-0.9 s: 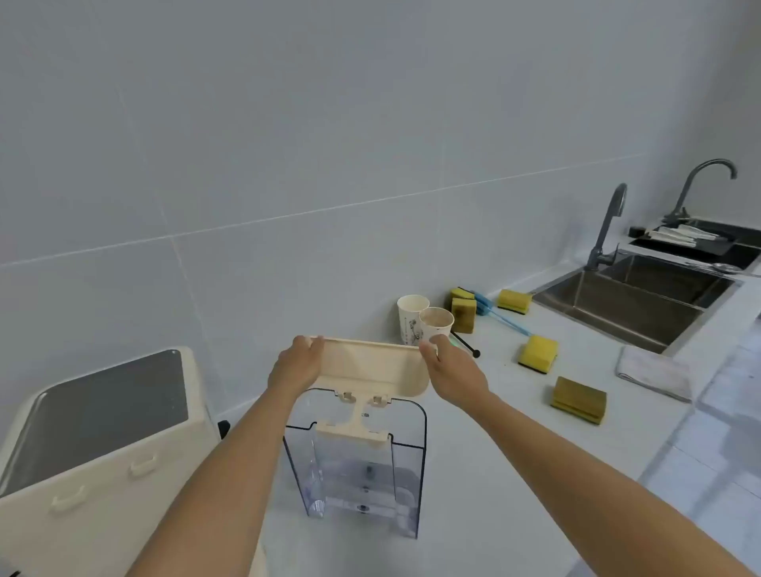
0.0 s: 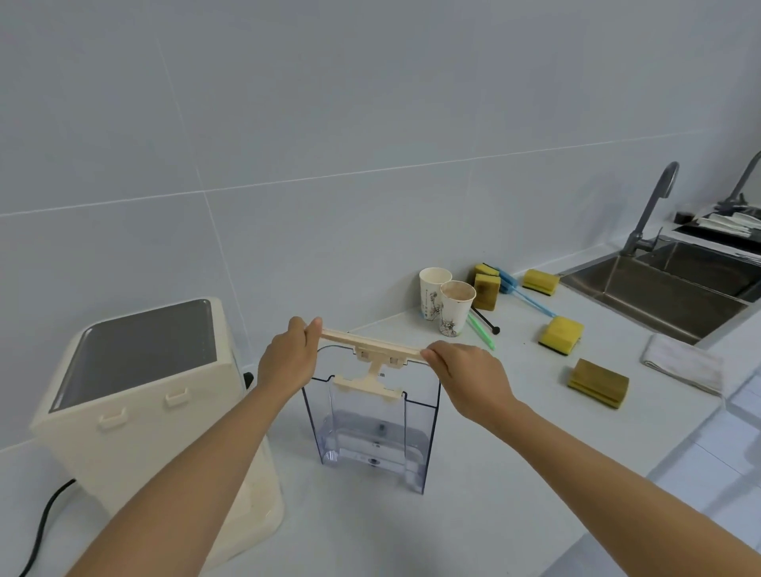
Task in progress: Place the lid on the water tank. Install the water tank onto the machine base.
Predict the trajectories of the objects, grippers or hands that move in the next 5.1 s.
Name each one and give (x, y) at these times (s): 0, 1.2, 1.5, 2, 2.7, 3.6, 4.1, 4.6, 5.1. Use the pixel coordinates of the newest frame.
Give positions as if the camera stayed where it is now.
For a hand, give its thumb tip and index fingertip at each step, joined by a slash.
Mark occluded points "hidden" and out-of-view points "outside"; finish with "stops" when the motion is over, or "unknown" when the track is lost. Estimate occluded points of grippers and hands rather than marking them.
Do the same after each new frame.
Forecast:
cream tank lid: (372, 350) (370, 372) (368, 371) (368, 390) (367, 385) (357, 392) (348, 395) stops
clear plastic water tank: (373, 426) (373, 426) (375, 435) (380, 468) (365, 476) (358, 467) (360, 460) stops
left hand: (316, 317)/(308, 341) (351, 369)/(298, 378) (351, 365)/(295, 372) (349, 359)/(348, 360) (399, 403)/(342, 364) (373, 440)/(329, 393) (320, 449)/(298, 387) (317, 450)/(277, 382) (337, 476)/(301, 424)
right hand: (423, 343)/(428, 351) (417, 367)/(425, 359) (411, 379)/(412, 382) (391, 408)/(407, 423) (379, 345)/(385, 340) (351, 344)/(348, 339) (384, 368)/(393, 355) (400, 399)/(406, 354) (390, 466)/(396, 400)

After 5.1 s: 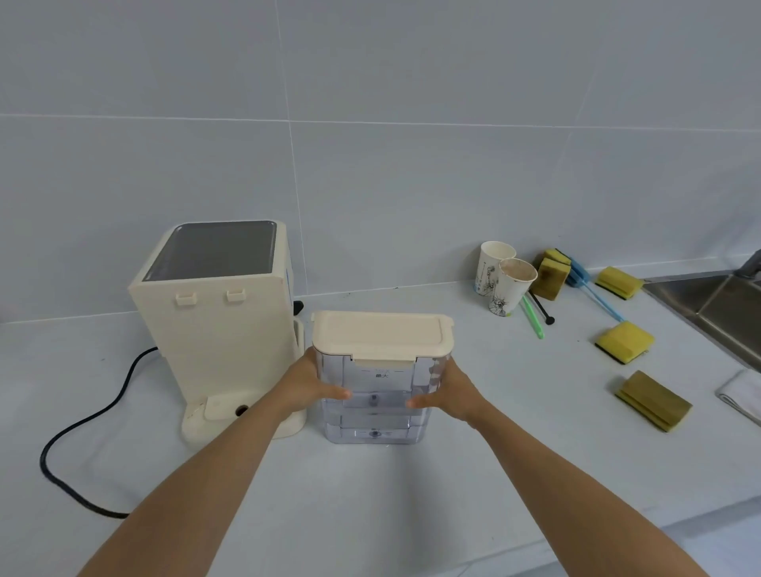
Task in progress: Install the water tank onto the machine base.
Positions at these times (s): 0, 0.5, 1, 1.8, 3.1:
cream tank lid: (383, 334) (349, 331) (239, 297) (218, 286) (225, 301)
clear plastic water tank: (378, 396) (354, 400) (248, 378) (220, 360) (225, 372)
left hand: (353, 399)/(333, 350) (329, 406)/(303, 356) (204, 376)/(183, 331) (174, 365)/(174, 323) (183, 379)/(178, 337)
right hand: (403, 407)/(425, 353) (383, 404)/(398, 355) (279, 380)/(307, 335) (248, 366)/(270, 321) (250, 377)/(272, 327)

